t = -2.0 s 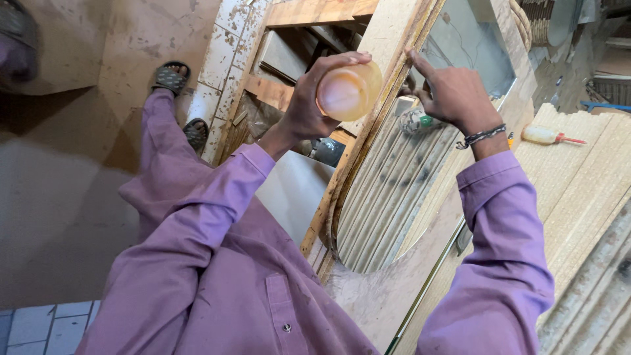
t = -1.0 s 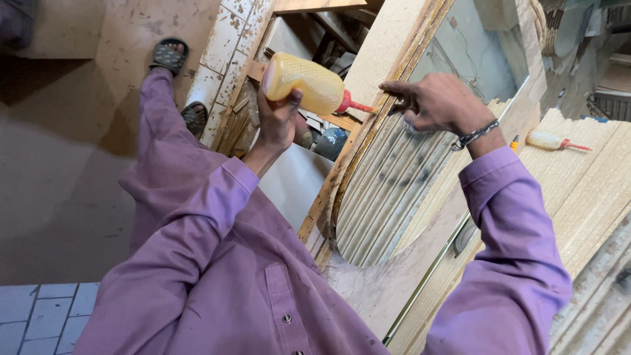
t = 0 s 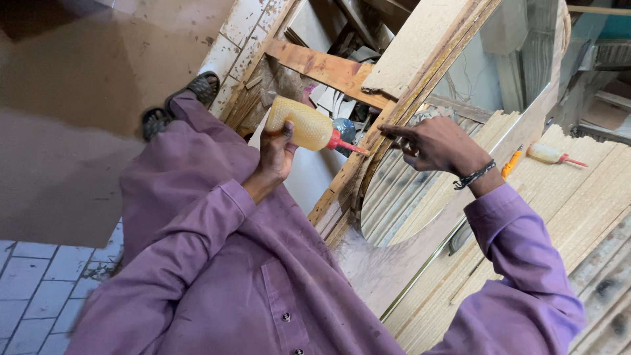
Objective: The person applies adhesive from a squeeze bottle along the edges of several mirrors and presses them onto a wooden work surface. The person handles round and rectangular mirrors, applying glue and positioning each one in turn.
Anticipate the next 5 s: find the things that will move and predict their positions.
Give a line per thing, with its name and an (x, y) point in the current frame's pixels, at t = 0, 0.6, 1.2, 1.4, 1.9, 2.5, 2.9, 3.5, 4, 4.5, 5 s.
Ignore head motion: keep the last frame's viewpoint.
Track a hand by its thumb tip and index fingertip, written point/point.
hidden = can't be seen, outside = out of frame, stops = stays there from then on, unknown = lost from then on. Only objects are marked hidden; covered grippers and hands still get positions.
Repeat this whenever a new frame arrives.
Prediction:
yellow glue squeeze bottle with red nozzle: (304, 125) (292, 167) (279, 168) (292, 152) (299, 125) (304, 45) (366, 52) (353, 286) (350, 301) stops
rounded mirror with wooden backing: (461, 116) (461, 116) (461, 116) (461, 116) (461, 116) (461, 116) (461, 116) (461, 116) (461, 116) (416, 87) (419, 94)
left hand: (289, 123)/(291, 111) (277, 163)/(282, 157) (264, 163)/(274, 159) (275, 146)/(283, 144) (286, 113)/(290, 117) (296, 17)/(298, 39) (367, 18)/(365, 52) (320, 202)/(302, 212) (366, 173)/(344, 174) (341, 63)/(316, 67) outside
right hand: (409, 153)/(381, 127) (385, 194)/(356, 177) (382, 198)/(367, 175) (409, 155)/(395, 124) (415, 148)/(395, 119) (459, 87)/(441, 50) (435, 160)/(424, 124) (344, 282)/(361, 307) (328, 270)/(328, 303) (319, 210)/(318, 206) (339, 104)/(345, 115)

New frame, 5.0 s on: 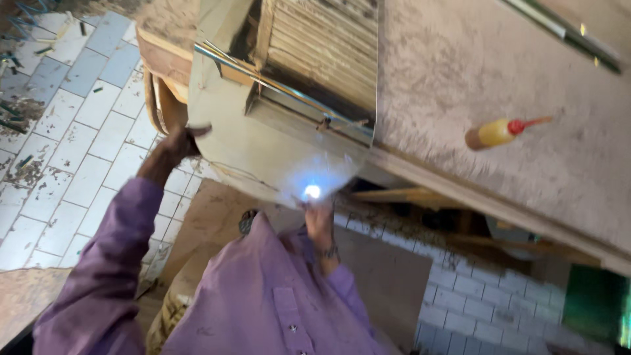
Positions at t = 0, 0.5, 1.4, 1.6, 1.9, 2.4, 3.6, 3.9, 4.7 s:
yellow glue squeeze bottle with red nozzle: (492, 134) (492, 134) (492, 134) (492, 134) (492, 134) (492, 134) (492, 134) (492, 134) (456, 111)
rounded mirror with wooden backing: (286, 79) (281, 89) (282, 82) (293, 98) (319, 68) (321, 62) (316, 74) (328, 68) (326, 57)
left hand: (205, 127)/(212, 127) (228, 137)/(194, 129) (215, 150)/(187, 137) (208, 171)/(183, 154) (238, 137)/(216, 120) (248, 117)/(227, 101) (288, 161)/(267, 151) (286, 166)/(266, 154) (332, 176)/(310, 168)
right hand: (315, 196)/(321, 184) (350, 139)/(359, 130) (340, 159)/(348, 148) (333, 196)/(346, 182) (357, 163)/(362, 153) (381, 148)/(406, 139) (388, 87)/(400, 77) (463, 144)/(470, 133) (458, 133)/(468, 88)

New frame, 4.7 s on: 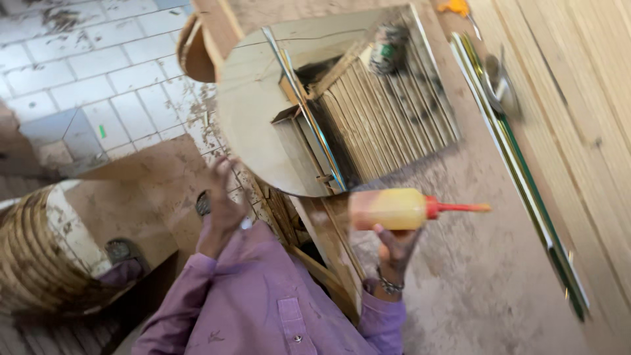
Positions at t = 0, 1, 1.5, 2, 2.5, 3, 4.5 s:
yellow glue squeeze bottle with red nozzle: (391, 209) (143, 75) (159, 84) (184, 127) (189, 160) (204, 197) (242, 207)
left hand: (250, 182)/(235, 159) (165, 87)/(127, 69) (161, 88)/(154, 82) (179, 133)/(173, 128) (186, 167)/(180, 164) (198, 203)/(199, 196) (228, 215)/(245, 203)
right hand: (380, 229)/(416, 200) (230, 96)/(237, 58) (224, 90)/(225, 59) (239, 100)/(227, 82) (245, 115)/(216, 100) (253, 143)/(224, 143) (246, 126)/(223, 113)

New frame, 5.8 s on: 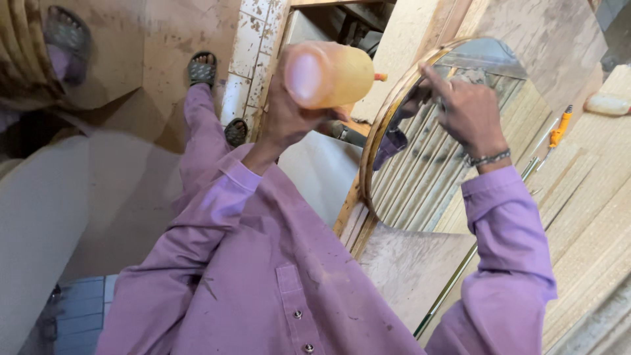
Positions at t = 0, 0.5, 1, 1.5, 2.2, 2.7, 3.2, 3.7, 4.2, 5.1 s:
yellow glue squeeze bottle with red nozzle: (331, 75) (392, 21) (348, 39) (305, 94) (303, 114) (337, 55) (329, 62) (313, 87) (297, 122) (299, 163)
left hand: (341, 115)/(319, 54) (405, 53)/outside (352, 52)/(339, 20) (302, 103)/(294, 88) (298, 122)/(300, 99) (345, 72)/(326, 35) (339, 80)/(323, 39) (315, 98)/(304, 77) (293, 128)/(285, 109) (292, 164)/(300, 152)
right hand: (452, 95)/(423, 65) (434, 88)/(456, 35) (425, 97)/(424, 50) (403, 131)/(389, 83) (402, 127)/(409, 69) (404, 120)/(416, 54) (402, 122)/(408, 64) (406, 132)/(394, 80) (398, 150)/(377, 112) (406, 188)/(361, 176)

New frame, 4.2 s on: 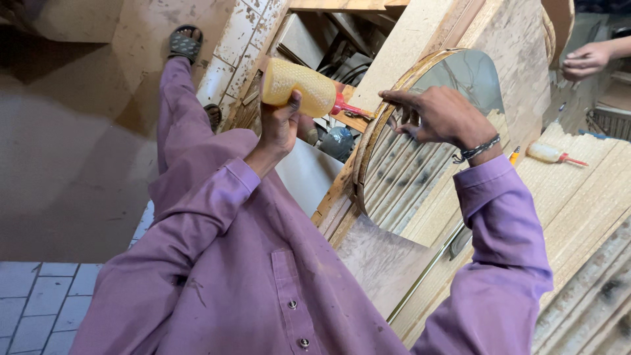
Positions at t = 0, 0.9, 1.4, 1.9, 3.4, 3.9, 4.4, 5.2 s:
yellow glue squeeze bottle with red nozzle: (301, 89) (287, 142) (290, 104) (341, 79) (275, 98) (290, 115) (261, 121) (250, 128)
left hand: (297, 92)/(289, 74) (280, 140)/(288, 133) (288, 125)/(282, 95) (361, 113)/(336, 53) (273, 104)/(281, 87) (285, 112)/(293, 106) (253, 116)/(265, 113) (240, 121)/(254, 118)
right hand: (397, 135)/(383, 93) (397, 177)/(353, 160) (392, 147)/(382, 109) (423, 117)/(400, 87) (418, 106)/(406, 72) (442, 82)/(425, 59) (396, 174)/(355, 162) (382, 201)/(351, 190)

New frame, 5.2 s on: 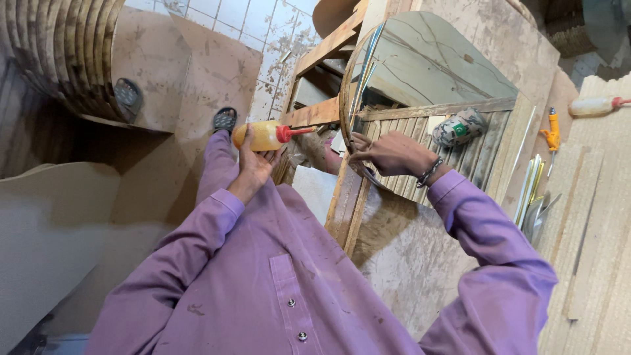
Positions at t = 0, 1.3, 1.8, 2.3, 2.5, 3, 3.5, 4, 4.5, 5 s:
yellow glue squeeze bottle with red nozzle: (259, 136) (255, 27) (276, 59) (304, 101) (327, 104) (323, 87) (321, 56) (305, 42) (277, 34) (267, 89)
left hand: (248, 127)/(264, 130) (245, 9)/(262, 32) (270, 41)/(283, 65) (301, 121)/(312, 84) (315, 130)/(337, 89) (306, 104)/(339, 79) (305, 75)/(335, 48) (305, 34)/(311, 46) (281, 11)/(281, 45) (267, 69)/(274, 98)
right hand: (381, 157)/(348, 156) (353, 103)/(344, 95) (357, 171)/(345, 158) (348, 184)/(379, 182) (303, 166)/(333, 181) (311, 124)/(320, 138) (319, 117)/(323, 152) (323, 114)/(328, 155) (299, 100)/(322, 106) (354, 134)/(335, 101)

